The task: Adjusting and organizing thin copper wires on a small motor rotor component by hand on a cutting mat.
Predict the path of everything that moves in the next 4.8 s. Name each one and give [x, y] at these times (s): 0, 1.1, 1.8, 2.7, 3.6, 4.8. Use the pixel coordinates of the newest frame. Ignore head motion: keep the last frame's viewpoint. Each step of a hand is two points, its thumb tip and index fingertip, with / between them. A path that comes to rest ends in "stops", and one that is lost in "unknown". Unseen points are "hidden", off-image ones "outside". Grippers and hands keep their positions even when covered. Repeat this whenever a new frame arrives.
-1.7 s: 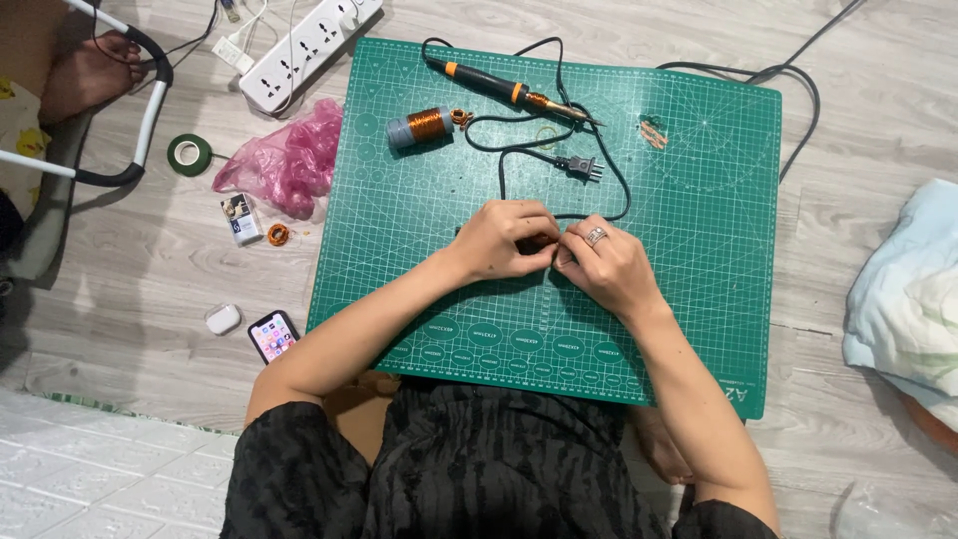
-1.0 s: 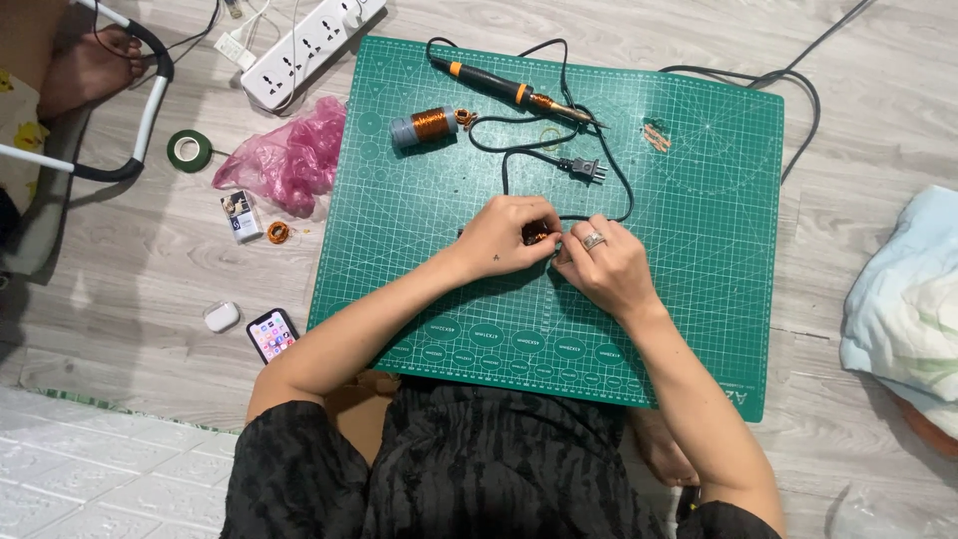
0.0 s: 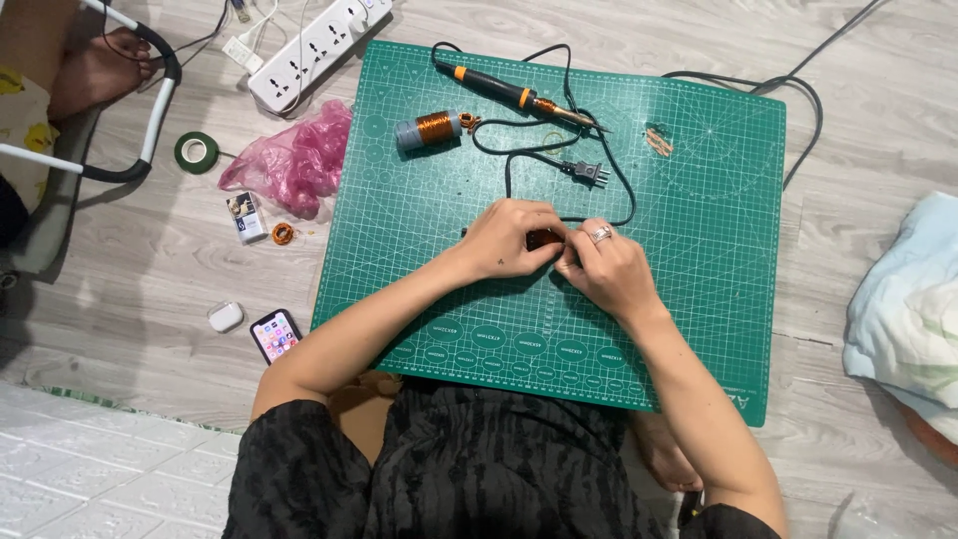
left hand: [558, 246]/[562, 240] [555, 241]/[557, 239] [556, 250]/[553, 239] [570, 237]/[573, 237] [570, 232]/[578, 219] [565, 242]/[574, 201]
right hand: [571, 239]/[571, 238] [571, 241]/[565, 241] [569, 235]/[567, 239] [583, 230]/[574, 231] [582, 220]/[581, 219] [574, 230]/[574, 229]

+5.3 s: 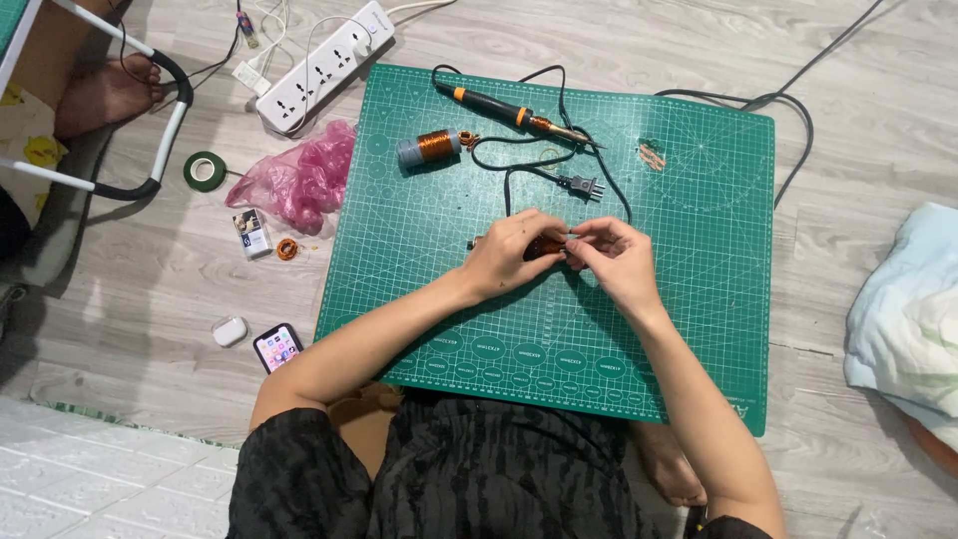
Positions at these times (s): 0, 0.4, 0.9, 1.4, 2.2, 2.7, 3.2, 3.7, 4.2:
left hand: [560, 253]/[568, 229] [566, 258]/[582, 239] [566, 260]/[579, 245] [562, 245]/[570, 226] [562, 247]/[570, 234] [564, 243]/[569, 243] [559, 243]/[565, 224] [553, 244]/[562, 214] [540, 256]/[569, 213]

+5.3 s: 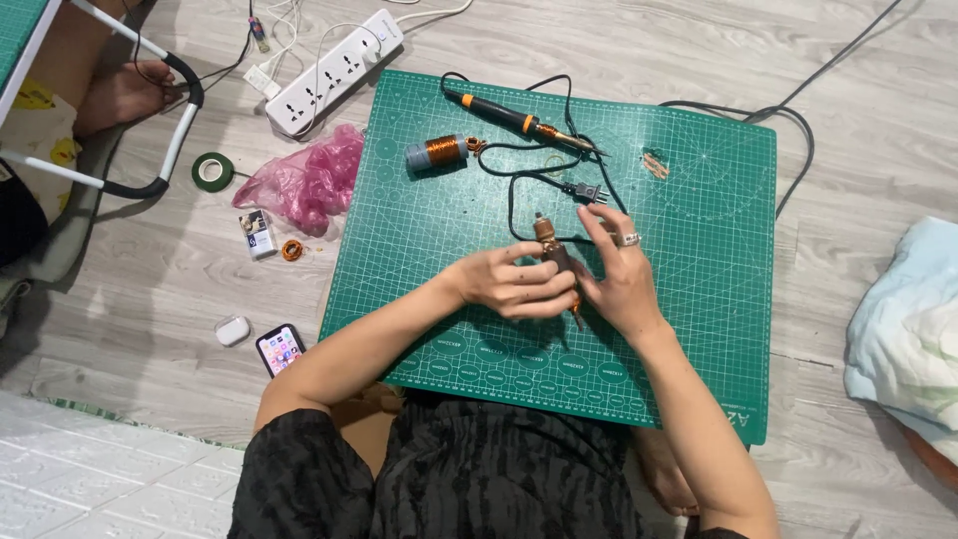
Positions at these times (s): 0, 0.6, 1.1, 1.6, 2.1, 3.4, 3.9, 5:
small motor rotor with copper windings: [557, 260] [576, 259] [570, 250] [567, 258] [557, 258] [552, 256] [557, 257] [565, 252]
gray spool of copper wire: [437, 153] [437, 153] [437, 153] [437, 153] [437, 153] [435, 160] [460, 111] [460, 111]
small copper wire coil: [473, 144] [473, 144] [473, 144] [473, 144] [473, 144] hidden [530, 190] [570, 256]
left hand: [563, 284]/[575, 293] [561, 283]/[586, 276] [567, 253]/[581, 229] [556, 260]/[574, 234] [553, 269]/[568, 230] [478, 154]/[480, 141] [532, 192]/[545, 178] [575, 255]/[556, 244]
right hand: [572, 254]/[579, 206] [572, 246]/[566, 226] [582, 244]/[579, 230] [565, 255]/[571, 241] [554, 266]/[563, 244] [553, 262]/[560, 244] [562, 256]/[568, 232] [569, 256]/[570, 247]

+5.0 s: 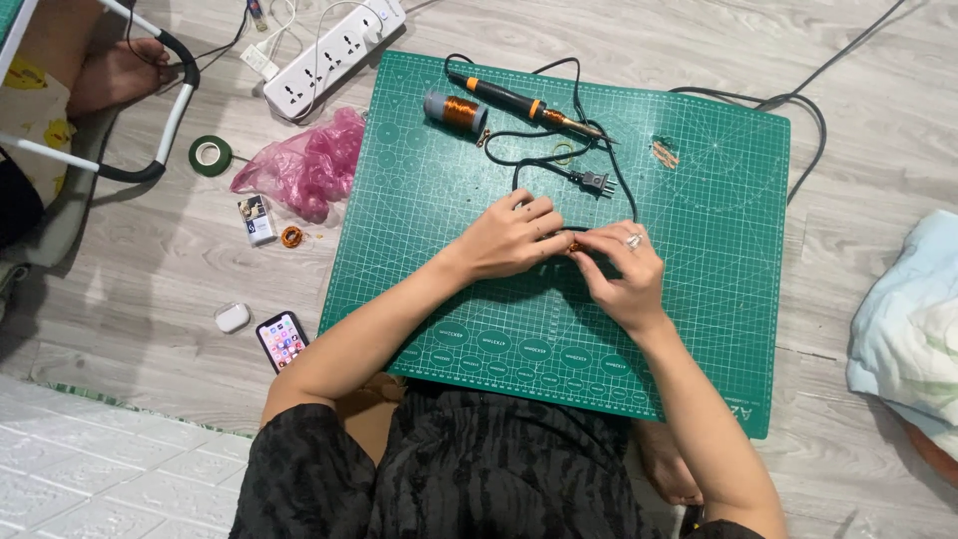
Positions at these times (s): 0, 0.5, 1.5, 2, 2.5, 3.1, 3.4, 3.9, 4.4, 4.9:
right hand: [572, 246]/[574, 237] [571, 249]/[575, 247] [567, 254]/[570, 250] [570, 248]/[571, 242] [570, 247]/[575, 244] [568, 248]/[573, 242] [566, 253]/[572, 243] [567, 253]/[570, 259] [567, 249]/[572, 241] [574, 241]/[574, 237]

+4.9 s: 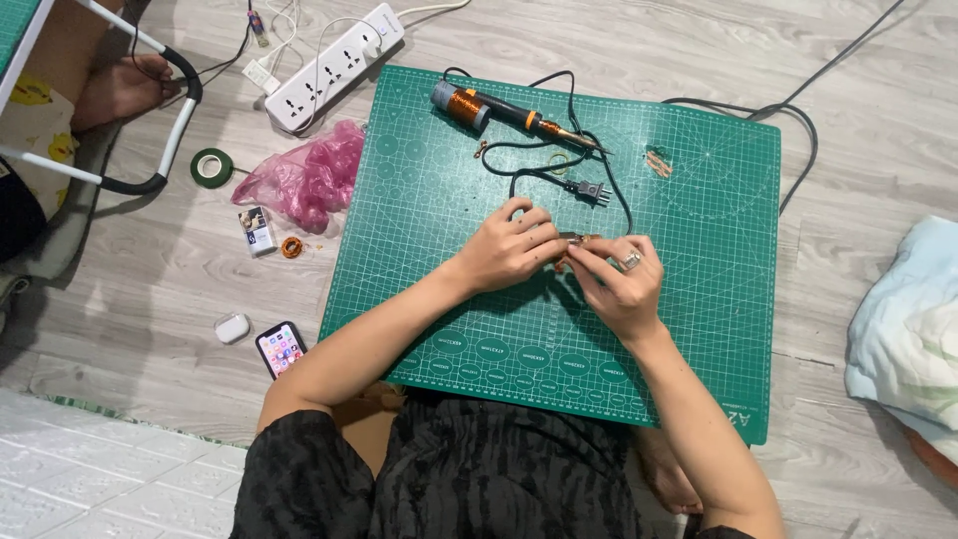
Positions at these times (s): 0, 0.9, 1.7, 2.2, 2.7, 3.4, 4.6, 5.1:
small copper wire coil: [560, 264] [536, 276] [566, 261] [559, 268] [565, 264] [567, 266] hidden [567, 260]
left hand: [574, 246]/[562, 244] [549, 231]/[548, 230] [569, 265]/[566, 254] [563, 254]/[560, 264] [572, 274]/[572, 261] [573, 282]/[573, 272] [575, 279]/[574, 266] [571, 272]/[572, 261]
right hand: [570, 250]/[570, 246] [537, 280]/[540, 278] [565, 260]/[577, 273] [565, 262]/[564, 263] [571, 258]/[571, 260] [568, 263]/[567, 267] [572, 259]/[570, 263] [571, 257]/[568, 256]

